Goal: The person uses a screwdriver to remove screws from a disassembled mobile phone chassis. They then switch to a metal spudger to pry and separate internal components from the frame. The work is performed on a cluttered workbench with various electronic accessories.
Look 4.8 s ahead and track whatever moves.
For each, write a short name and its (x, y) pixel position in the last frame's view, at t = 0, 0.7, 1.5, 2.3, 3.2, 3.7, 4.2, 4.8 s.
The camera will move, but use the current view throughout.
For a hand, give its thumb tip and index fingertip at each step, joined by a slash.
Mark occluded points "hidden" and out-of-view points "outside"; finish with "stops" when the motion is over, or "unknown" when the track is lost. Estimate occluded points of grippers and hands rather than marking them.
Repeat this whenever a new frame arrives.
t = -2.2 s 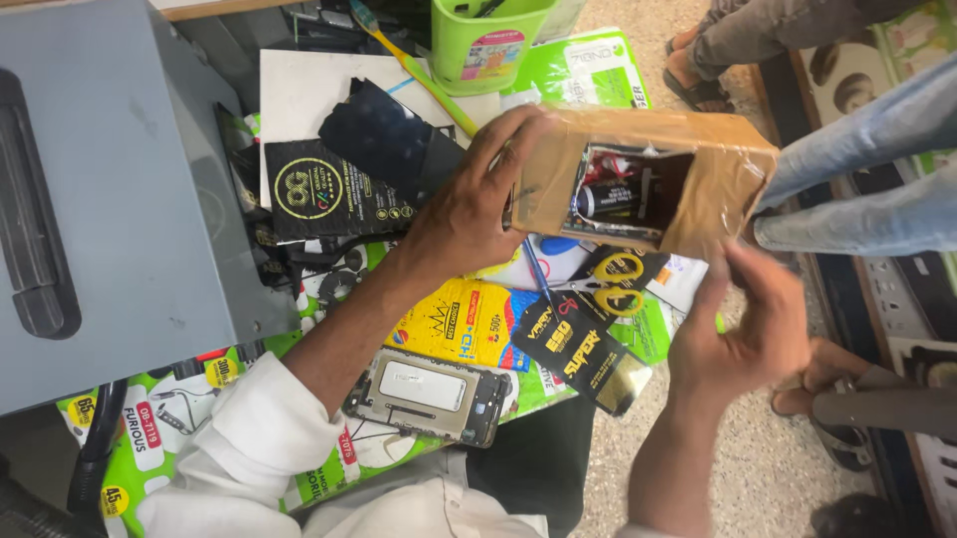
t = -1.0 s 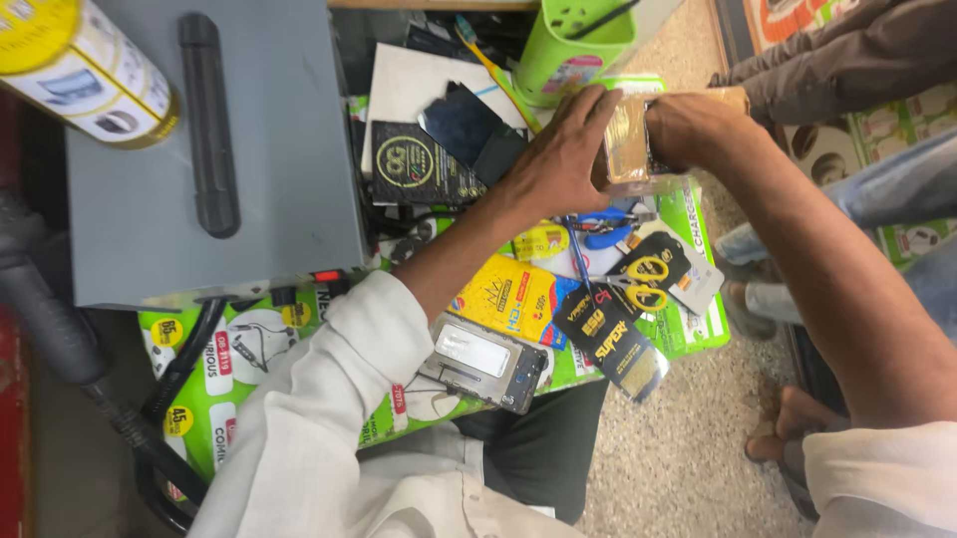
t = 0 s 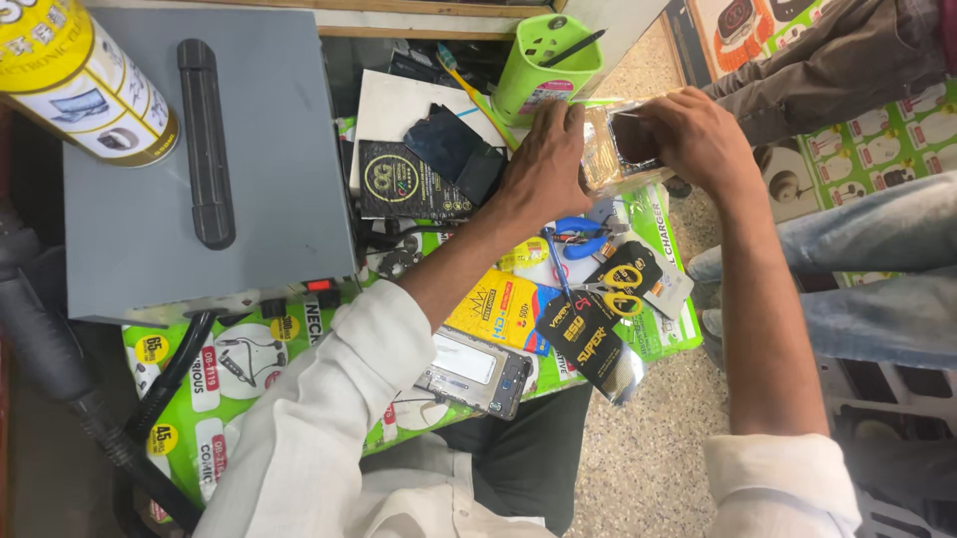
taped brown cardboard box: (628, 145) (643, 140) (608, 165) (608, 165) hidden hidden hidden hidden
curved metal tweezers: hidden (705, 81) (675, 130) (771, 240) (564, 434) (550, 465) (548, 471) (545, 461)
disassembled phone chassis: (470, 372) (470, 372) (470, 372) (468, 369) (457, 344) stops
left hand: (595, 192)/(586, 99) (593, 190)/(585, 92) (455, 363)/(472, 318) (425, 399)/(465, 337) (474, 349)/(461, 352) (476, 346)/(459, 360) stops
right hand: (652, 125)/(634, 107) (664, 98)/(701, 54) (677, 135)/(680, 129) (749, 261)/(733, 255) (550, 420)/(561, 412) (545, 443)/(562, 465) (543, 451)/(561, 475) (531, 429)/(543, 458)

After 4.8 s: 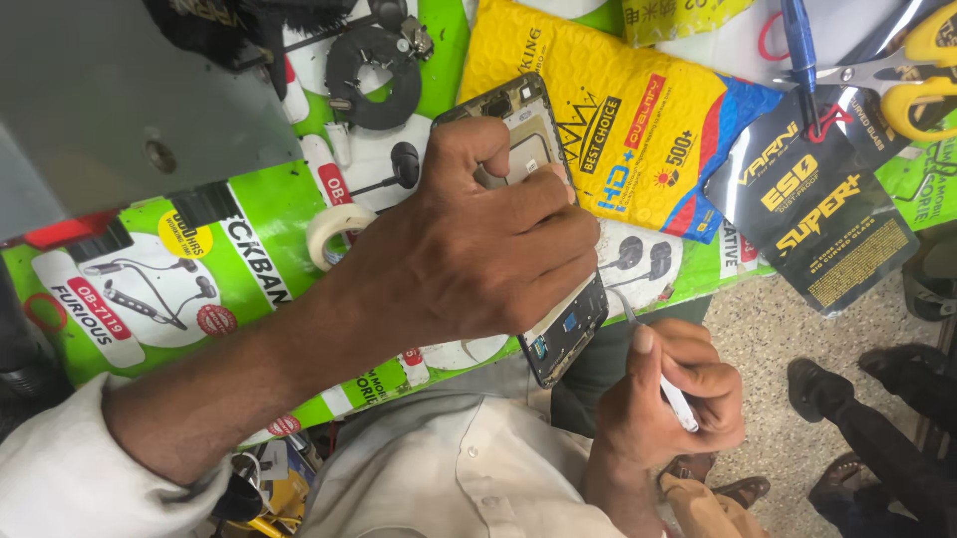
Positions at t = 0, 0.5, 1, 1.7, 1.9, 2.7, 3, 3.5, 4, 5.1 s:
curved metal tweezers: (662, 377) (670, 353) (671, 360) (659, 344) (650, 308) (641, 305) (640, 296) (634, 288) (637, 244) (684, 304)
left hand: (557, 231)/(524, 264) (564, 228)/(529, 267) (570, 228)/(539, 267) (563, 224)/(536, 262) (557, 224)/(532, 254) (543, 240)/(524, 254) (540, 247)/(521, 252) (543, 250)/(527, 256) (544, 251)/(521, 259) (552, 248)/(520, 262)
right hand: (644, 328)/(660, 368) (647, 306)/(664, 350) (645, 293)/(654, 347) (636, 263)/(650, 322) (628, 251)/(639, 306) (623, 242)/(632, 301) (619, 229)/(625, 281) (611, 207)/(621, 263) (608, 184)/(621, 229) (664, 253)/(687, 272)

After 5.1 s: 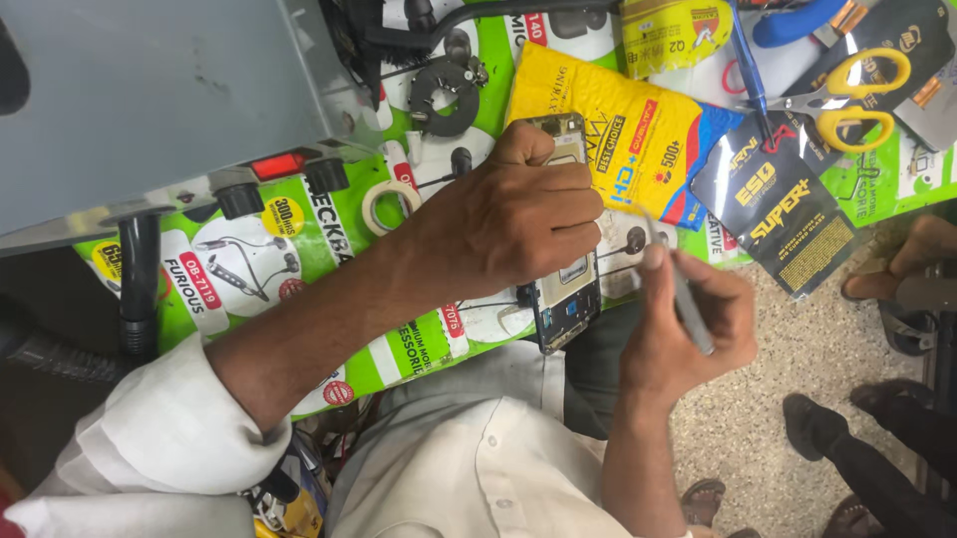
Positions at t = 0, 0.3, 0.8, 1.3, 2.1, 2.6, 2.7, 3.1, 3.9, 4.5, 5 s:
curved metal tweezers: (680, 291) (660, 313) (639, 330) (627, 316) (629, 299) (629, 266) (631, 267) (625, 255) (626, 244) (682, 347) (698, 376)
disassembled phone chassis: (556, 233) (558, 250) (559, 257) (555, 257) stops
left hand: (573, 235)/(548, 245) (565, 250)/(543, 266) (564, 262)/(540, 277) (577, 258)/(550, 274) (571, 254)/(553, 267) (577, 245)/(563, 263) (578, 249)/(562, 265) (572, 253)/(561, 264) (572, 252)/(554, 265) (568, 252)/(552, 264) (571, 255)/(539, 278)
right hand: (661, 249)/(681, 265) (641, 276)/(660, 290) (618, 291)/(638, 308) (603, 273)/(620, 297) (609, 246)/(625, 271) (606, 223)/(618, 248) (608, 223)/(619, 243) (607, 216)/(616, 243) (604, 203)/(618, 227) (660, 294)/(673, 320) (684, 350)/(708, 360)

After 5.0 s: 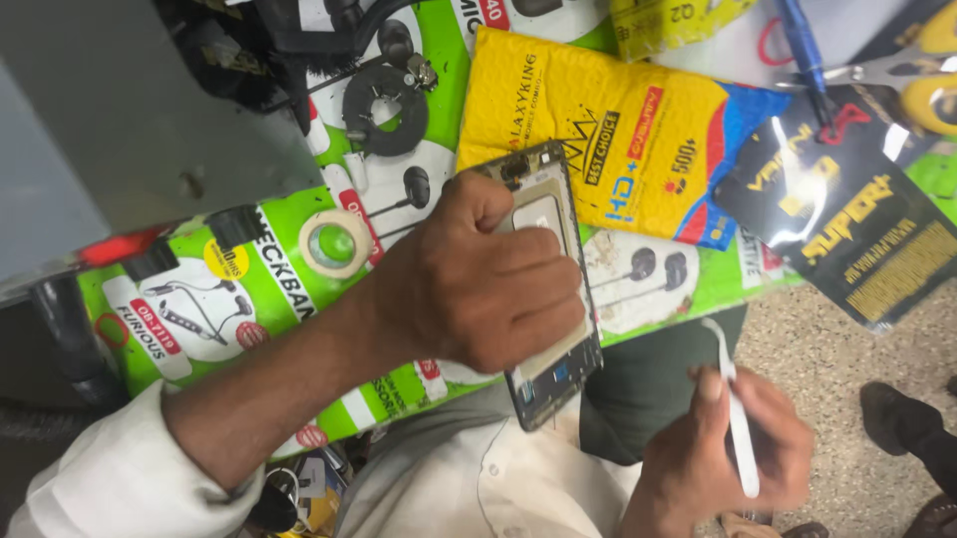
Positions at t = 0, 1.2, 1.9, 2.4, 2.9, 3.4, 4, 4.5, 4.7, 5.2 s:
curved metal tweezers: (734, 411) (644, 443) (651, 413) (657, 415) (650, 386) (644, 388) (640, 380) (734, 392) (790, 409) (749, 459)
left hand: (560, 286)/(519, 316) (549, 297)/(517, 331) (549, 303)/(522, 326) (550, 300)/(520, 324) (567, 295)/(531, 324) (568, 292)/(533, 323) (573, 286)/(536, 322) (560, 310)/(531, 338) (548, 302)/(542, 314) (558, 301)/(525, 323)
right hand: (718, 379)/(748, 390) (619, 405)/(643, 412) (623, 351)/(640, 380) (630, 361)/(642, 387) (621, 341)/(641, 361) (611, 326)/(634, 347) (604, 322)/(631, 333) (731, 357)/(738, 361) (822, 444)/(810, 433) (758, 447)/(732, 434)

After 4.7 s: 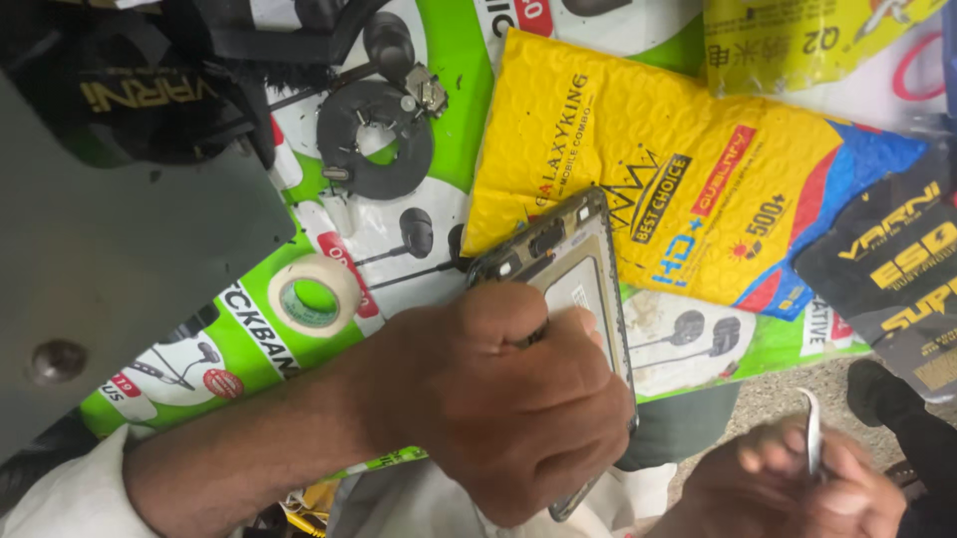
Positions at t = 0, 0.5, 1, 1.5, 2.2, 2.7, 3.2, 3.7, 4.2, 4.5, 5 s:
curved metal tweezers: (813, 448) (756, 479) (689, 468) (701, 436) (697, 416) (691, 431) (686, 472) (677, 435) (684, 421) (676, 403) (676, 350)
left hand: (572, 370)/(564, 384) (585, 371)/(545, 395) (591, 366)/(564, 393) (613, 390)/(576, 395) (600, 368)/(565, 398) (598, 361)/(562, 396) (575, 375)/(547, 415) (564, 364)/(552, 398) (577, 365)/(554, 402) (579, 363)/(558, 397) (586, 363)/(554, 402)
right hand: (846, 492)/(832, 477) (766, 468)/(739, 450) (679, 468)/(681, 442) (700, 433)/(693, 433) (702, 417)/(690, 419) (688, 421)/(687, 417) (680, 475)/(699, 452) (672, 452)/(690, 438) (669, 427)/(685, 426) (670, 399)/(684, 405) (664, 337)/(683, 340)

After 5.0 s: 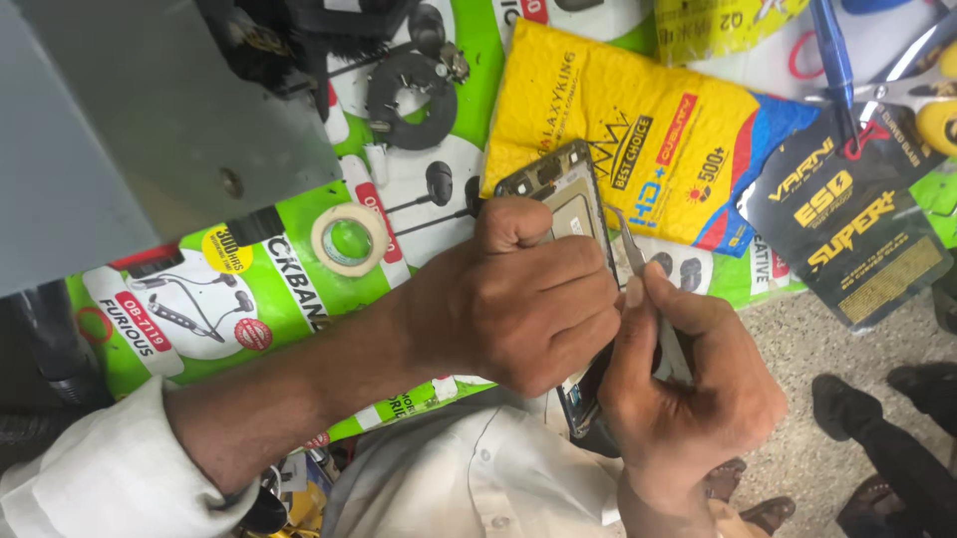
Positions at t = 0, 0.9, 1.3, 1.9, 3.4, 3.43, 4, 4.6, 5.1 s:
curved metal tweezers: (650, 299) (652, 258) (746, 288) (657, 289) (631, 269) (629, 265) (593, 336) (589, 329) (602, 323)
disassembled phone chassis: (561, 288) (560, 291) (541, 351) (555, 340) (541, 342) (540, 341) (457, 354) (438, 345) (469, 346)
left hand: (577, 302)/(553, 332) (580, 306)/(553, 331) (580, 332)/(543, 305) (569, 351)/(536, 361) (554, 351)/(547, 324) (553, 353)/(543, 324) (543, 311)/(488, 295) (520, 317)/(464, 291) (569, 325)/(489, 302)
right hand: (640, 290)/(656, 289) (643, 247)/(656, 253) (733, 303)/(760, 289) (658, 299)/(672, 278) (635, 287)/(647, 246) (635, 283)/(647, 244) (604, 349)/(609, 317) (596, 342)/(608, 311) (607, 352)/(617, 316)

